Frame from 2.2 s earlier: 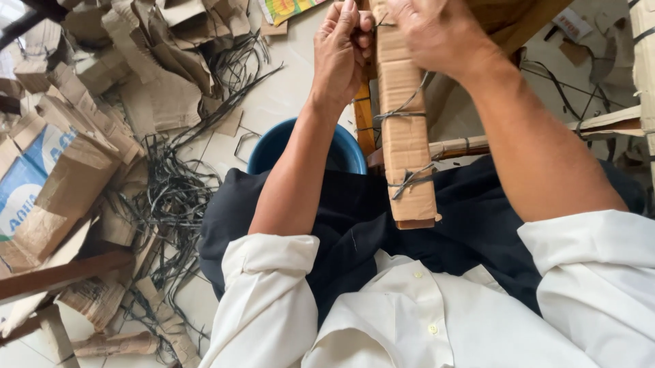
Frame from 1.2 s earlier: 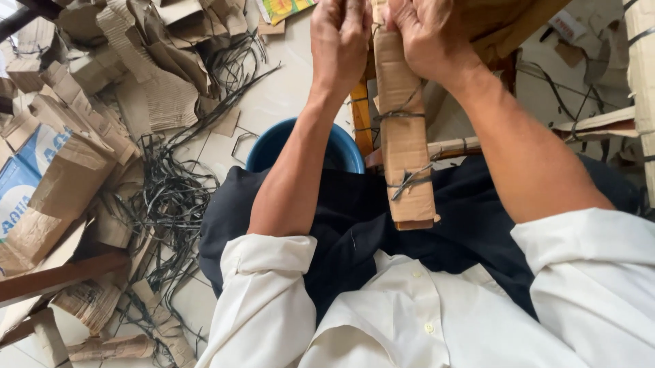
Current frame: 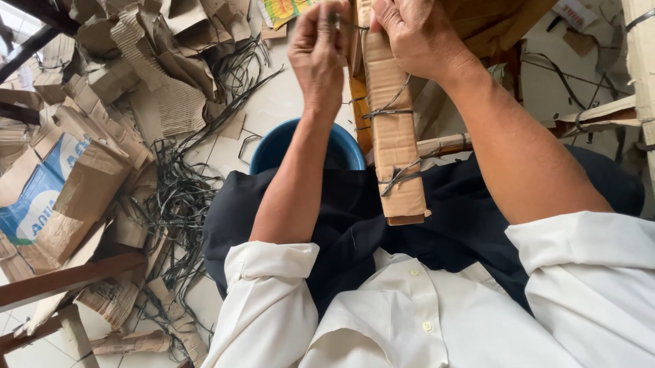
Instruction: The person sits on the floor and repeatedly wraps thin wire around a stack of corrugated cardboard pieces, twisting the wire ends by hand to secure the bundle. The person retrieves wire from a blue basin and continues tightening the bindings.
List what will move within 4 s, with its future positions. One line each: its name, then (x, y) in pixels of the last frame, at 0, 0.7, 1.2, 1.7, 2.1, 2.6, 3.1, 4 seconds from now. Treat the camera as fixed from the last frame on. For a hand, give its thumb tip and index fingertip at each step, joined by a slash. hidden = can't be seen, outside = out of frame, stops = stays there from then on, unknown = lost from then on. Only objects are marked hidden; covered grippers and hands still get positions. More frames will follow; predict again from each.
thin black tying cord: (358, 27) (360, 20) (355, 20) (374, 22) (379, 21) (393, 22) (407, 23) (400, 18)
left hand: (326, 12)/(339, 8) (360, 37)/(361, 17) (356, 22)/(365, 17) (352, 13)/(362, 22) (364, 4)/(372, 8) outside/(402, 15) outside/(410, 10) (381, 3)/(389, 7)

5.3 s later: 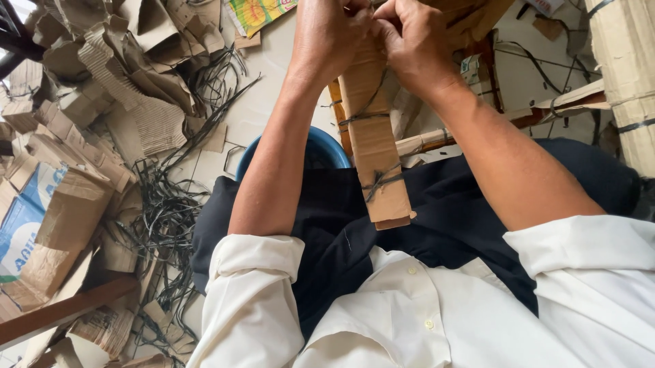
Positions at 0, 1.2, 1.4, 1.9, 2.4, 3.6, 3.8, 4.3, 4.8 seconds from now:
thin black tying cord: (370, 14) (366, 19) (366, 21) (368, 21) (359, 26) (366, 25) (368, 24) (372, 19) (373, 27)
left hand: (355, 22)/(340, 20) (342, 20)/(337, 16) (350, 12)/(344, 20) (346, 16)/(348, 19) (345, 21)/(329, 31) (341, 22)/(357, 22) (347, 14)/(359, 14) (355, 14)/(350, 17) (354, 24)/(351, 20)
right hand: (376, 20)/(373, 24) (376, 13)/(375, 30) (372, 11)/(371, 28) (373, 9)/(374, 25) (358, 7)/(354, 11) (374, 24)/(375, 42) (376, 24)/(375, 44) (382, 20)/(383, 16) (378, 3)/(375, 6)

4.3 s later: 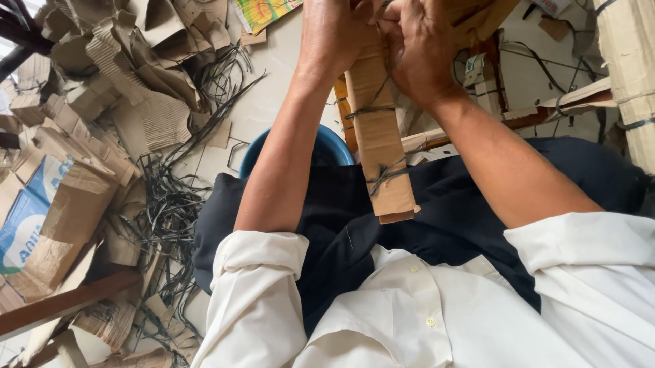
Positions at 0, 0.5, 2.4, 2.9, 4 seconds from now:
right hand: (387, 17)/(388, 13) outside/(380, 3) (380, 14)/(381, 10) (375, 14)/(373, 21) (373, 6)/(367, 12)

